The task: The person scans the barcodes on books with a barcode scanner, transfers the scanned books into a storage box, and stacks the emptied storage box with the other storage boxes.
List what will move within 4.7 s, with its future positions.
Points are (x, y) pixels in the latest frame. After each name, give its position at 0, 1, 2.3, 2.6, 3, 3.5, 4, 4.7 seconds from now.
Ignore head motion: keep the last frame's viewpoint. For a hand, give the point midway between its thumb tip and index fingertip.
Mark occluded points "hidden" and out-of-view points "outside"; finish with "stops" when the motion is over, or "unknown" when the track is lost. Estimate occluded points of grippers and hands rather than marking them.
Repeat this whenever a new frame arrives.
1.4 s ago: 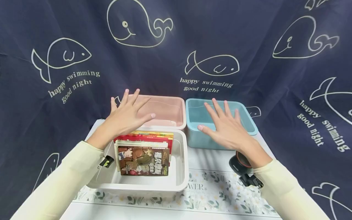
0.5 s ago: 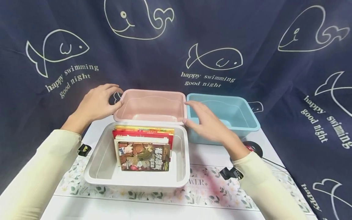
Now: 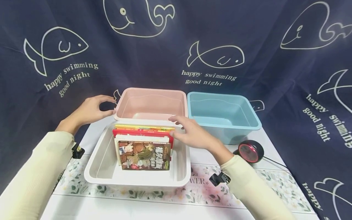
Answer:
brown illustrated book: (144, 156) (145, 156) (146, 157) (146, 158) (145, 159) (146, 151) (161, 129) (220, 130)
left hand: (117, 106) (117, 115) stops
right hand: (173, 126) (168, 144) (161, 148) (159, 151) (155, 152) (159, 142) (177, 121) (241, 129)

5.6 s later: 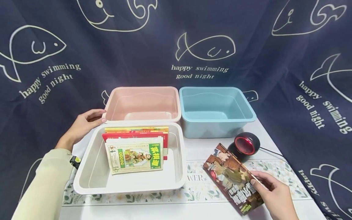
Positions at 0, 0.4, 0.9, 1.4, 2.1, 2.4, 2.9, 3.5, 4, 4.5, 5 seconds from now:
brown illustrated book: (235, 178) (236, 178) (230, 141) (210, 111) (162, 92) (148, 94) (136, 111) (132, 117) (136, 119) hidden hidden
right hand: (254, 176) (255, 175) (252, 139) (232, 103) (180, 82) (162, 84) (148, 103) (147, 116) (147, 119) stops

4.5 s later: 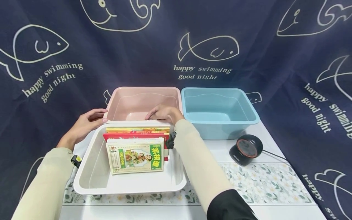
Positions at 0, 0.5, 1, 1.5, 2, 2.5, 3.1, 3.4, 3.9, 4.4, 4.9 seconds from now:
cream book with green and yellow title: (136, 158) (136, 158) (136, 158) (136, 158) (137, 159) (135, 163) (131, 171) (130, 175) (131, 175) (133, 173) (134, 152)
right hand: (151, 121) (151, 120) (155, 111) (160, 138) (160, 142) (157, 147) (148, 160) (147, 166) (145, 170) (145, 161) (156, 135)

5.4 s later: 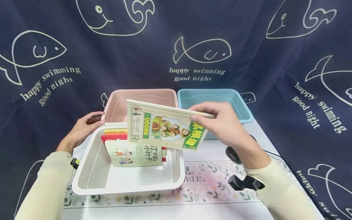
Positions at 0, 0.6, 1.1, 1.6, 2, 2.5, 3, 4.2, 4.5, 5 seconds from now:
cream book with green and yellow title: (168, 127) (209, 142) (227, 162) (237, 181) (236, 176) (223, 132) (190, 100) (139, 108) (138, 104) (141, 101)
right hand: (192, 116) (236, 137) (257, 161) (261, 181) (261, 176) (252, 132) (214, 94) (153, 97) (153, 93) (154, 90)

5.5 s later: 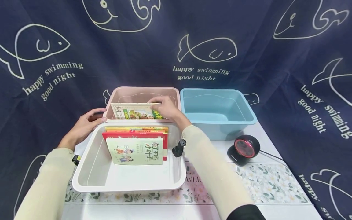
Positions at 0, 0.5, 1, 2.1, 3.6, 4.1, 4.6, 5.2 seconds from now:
right hand: (152, 106) (150, 115) (150, 117) (152, 114) (154, 141) (148, 143) (143, 145) (145, 148)

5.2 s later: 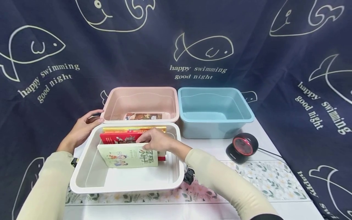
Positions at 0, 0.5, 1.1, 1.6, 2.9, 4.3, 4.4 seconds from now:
pale green book: (129, 155) (131, 156) (132, 148) (139, 136) (217, 141) (240, 173) (237, 166)
right hand: (142, 148) (143, 149) (147, 138) (160, 126) (244, 140) (262, 173) (261, 166)

